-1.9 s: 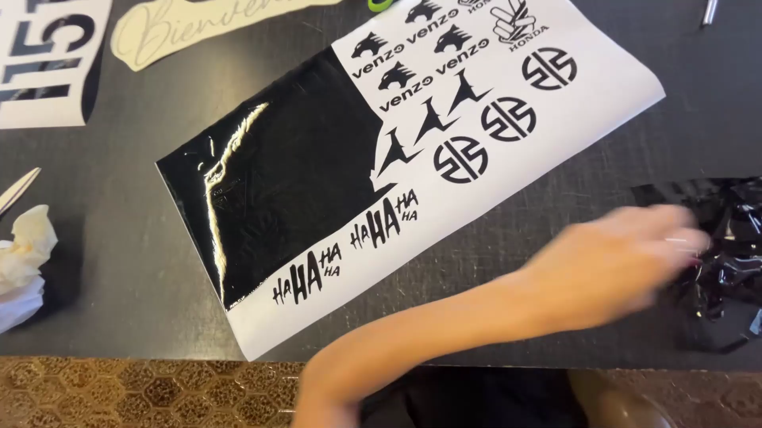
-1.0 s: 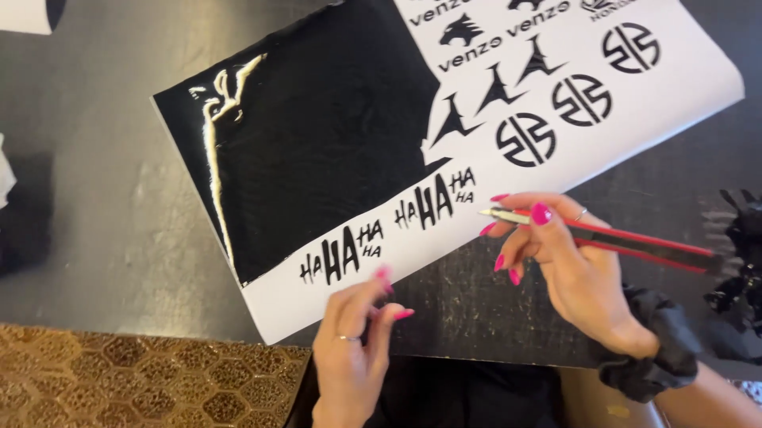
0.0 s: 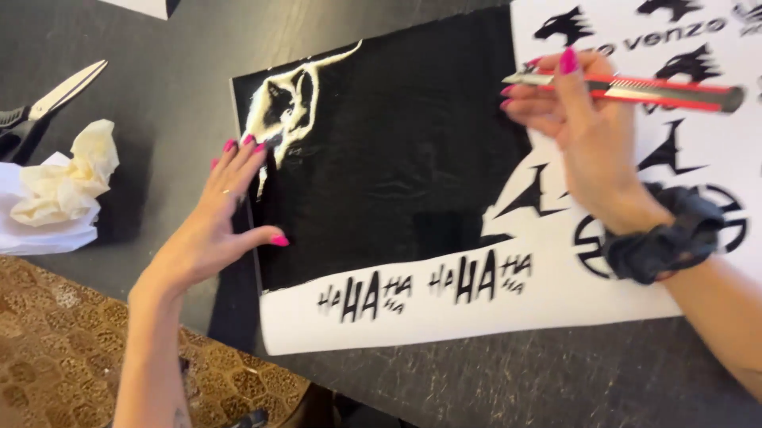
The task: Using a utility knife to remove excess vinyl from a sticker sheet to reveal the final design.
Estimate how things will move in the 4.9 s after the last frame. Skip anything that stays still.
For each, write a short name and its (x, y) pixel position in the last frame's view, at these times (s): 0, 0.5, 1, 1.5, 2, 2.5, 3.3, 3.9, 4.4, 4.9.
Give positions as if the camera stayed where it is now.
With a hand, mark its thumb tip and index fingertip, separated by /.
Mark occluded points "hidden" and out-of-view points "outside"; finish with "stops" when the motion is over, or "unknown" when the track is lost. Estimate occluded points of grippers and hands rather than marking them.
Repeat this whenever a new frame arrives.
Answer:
red utility knife: (625, 89) (666, 79) (659, 79) (657, 78) (649, 78) (586, 78) (295, 192) (283, 186) (310, 172) (336, 161)
left hand: (285, 239)/(268, 152) (286, 197)/(276, 150) (284, 199)/(270, 154) (278, 203)/(258, 154) (271, 201)/(252, 154) (251, 201)/(231, 161) (250, 224)/(233, 159) (250, 225)/(233, 160) (255, 222)/(241, 156) (257, 221)/(245, 154)
right hand: (565, 60)/(544, 70) (621, 40)/(585, 49) (611, 44)/(579, 52) (607, 47)/(576, 53) (588, 50)/(567, 55) (567, 48)/(567, 66) (272, 210)/(240, 193) (261, 205)/(231, 192) (280, 196)/(253, 182) (306, 190)/(277, 176)

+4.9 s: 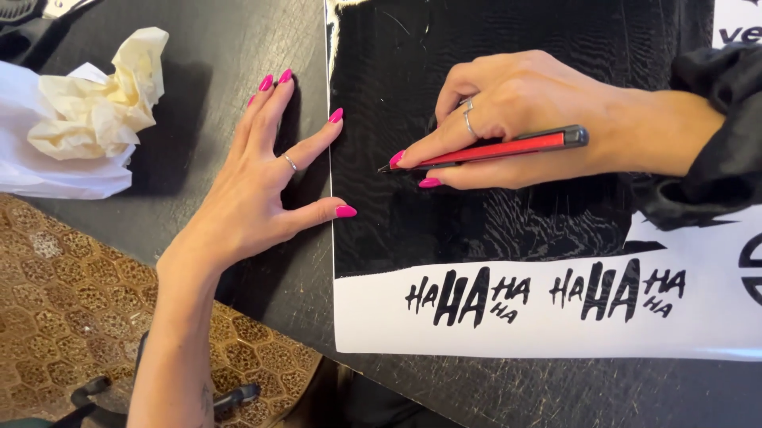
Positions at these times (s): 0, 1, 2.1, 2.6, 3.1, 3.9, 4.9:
red utility knife: (488, 151) (567, 150) (520, 158) (551, 153) (614, 153) (704, 148) outside
left hand: (344, 211)/(342, 124) (383, 199)/(379, 132) (403, 245)/(371, 140) (403, 245)/(378, 141) (402, 249)/(378, 144) stops
right hand: (435, 184)/(399, 161) (503, 184)/(466, 160) (589, 158)/(483, 158) (632, 156)/(519, 153) (708, 156)/(584, 151) outside/(675, 143) outside/(758, 142)

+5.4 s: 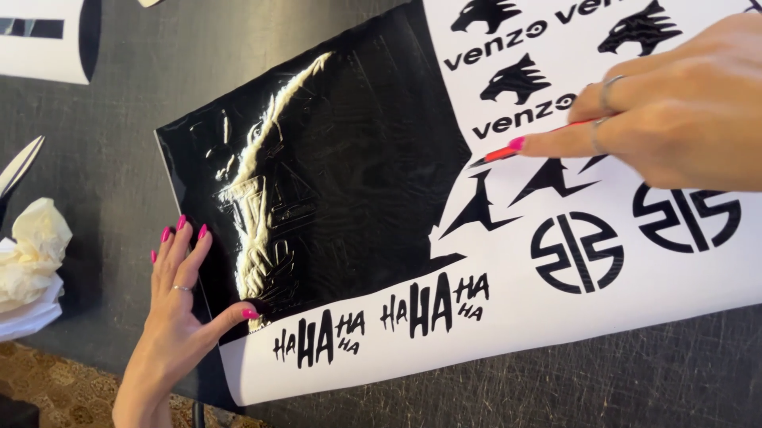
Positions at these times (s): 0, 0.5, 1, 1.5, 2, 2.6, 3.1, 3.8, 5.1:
black and white vinyl sticker sheet: (452, 184) (469, 165) (438, 197) (449, 202) (424, 202) stops
red utility knife: (536, 140) (549, 176) (574, 240) (548, 232) (561, 213) (382, 282) (388, 275) (379, 292) (374, 295)
left hand: (250, 308)/(209, 230) (276, 318)/(220, 243) (260, 244)/(290, 196) (415, 198)/(460, 152) (442, 174)/(455, 160) (438, 177)/(426, 174) (424, 192)/(415, 188) (397, 185)/(415, 191) (372, 199)/(428, 210)

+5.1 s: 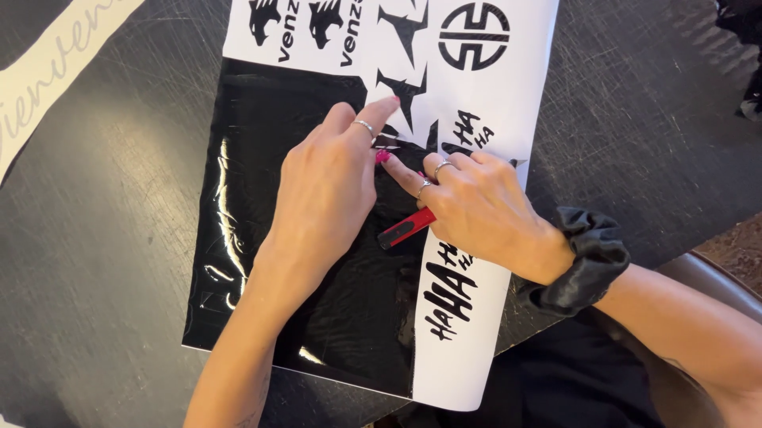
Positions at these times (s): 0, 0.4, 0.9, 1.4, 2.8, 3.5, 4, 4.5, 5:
red utility knife: (435, 212) (440, 216) (437, 220) (474, 244) (469, 232) (464, 224) (453, 214) (458, 199) (458, 190)
left hand: (352, 149)/(386, 105) (345, 155)/(369, 98) (352, 155)/(383, 94) (387, 172)/(390, 135) (385, 150)/(393, 142) (387, 141)/(390, 140) (399, 157)/(384, 153) (362, 159)/(362, 155) (358, 173)/(357, 158)
right hand: (446, 190)/(385, 158) (431, 186)/(384, 164) (437, 193)/(381, 172) (488, 217)/(430, 175) (477, 211)/(423, 172) (461, 212)/(419, 165) (460, 203)/(398, 159) (452, 197)/(449, 200) (458, 191)/(429, 188)

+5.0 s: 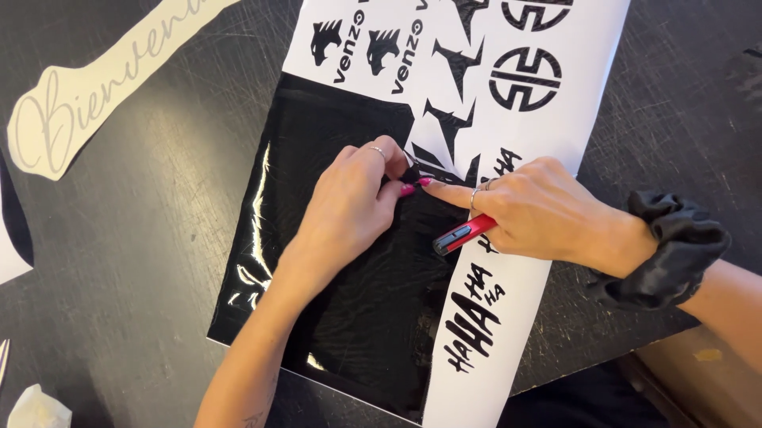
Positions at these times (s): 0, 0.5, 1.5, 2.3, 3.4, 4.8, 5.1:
red utility knife: (494, 218) (521, 260) (502, 263) (711, 117) (578, 104) (521, 168) (523, 174)
left hand: (398, 190)/(400, 176) (419, 194)/(422, 146) (426, 183)/(417, 187) (435, 187)/(415, 193) (430, 187)/(427, 178) (409, 195)/(410, 185) (405, 192)/(411, 186)
right hand: (494, 218)/(466, 212) (523, 238)/(464, 202) (507, 241)/(455, 199) (632, 100)/(577, 148) (520, 115)/(517, 125) (500, 181)/(511, 168) (498, 185)/(509, 177)

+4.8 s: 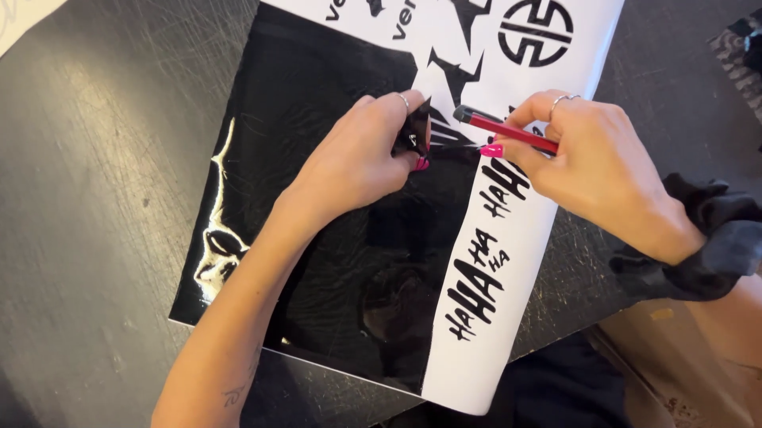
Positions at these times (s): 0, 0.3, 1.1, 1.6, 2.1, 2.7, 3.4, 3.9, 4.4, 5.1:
red utility knife: (524, 136) (528, 141) (520, 144) (527, 156) (533, 150) (534, 144) (548, 180) (547, 170) (551, 172) (556, 178)
left hand: (408, 161)/(411, 149) (403, 157)/(412, 150) (413, 147)/(439, 130) (430, 146)/(433, 147) (423, 143)/(437, 146) (427, 136)/(410, 153) (429, 146)/(444, 148) (405, 156)/(444, 161) (462, 174)/(485, 164) (472, 158)/(480, 162)
right hand: (502, 149)/(512, 135) (502, 152)/(512, 145) (499, 146)/(510, 133) (495, 153)/(511, 146) (494, 154)/(517, 136) (505, 141)/(515, 133) (515, 173)/(528, 166) (521, 170)/(538, 158) (529, 168)/(540, 158) (532, 177)/(546, 151)

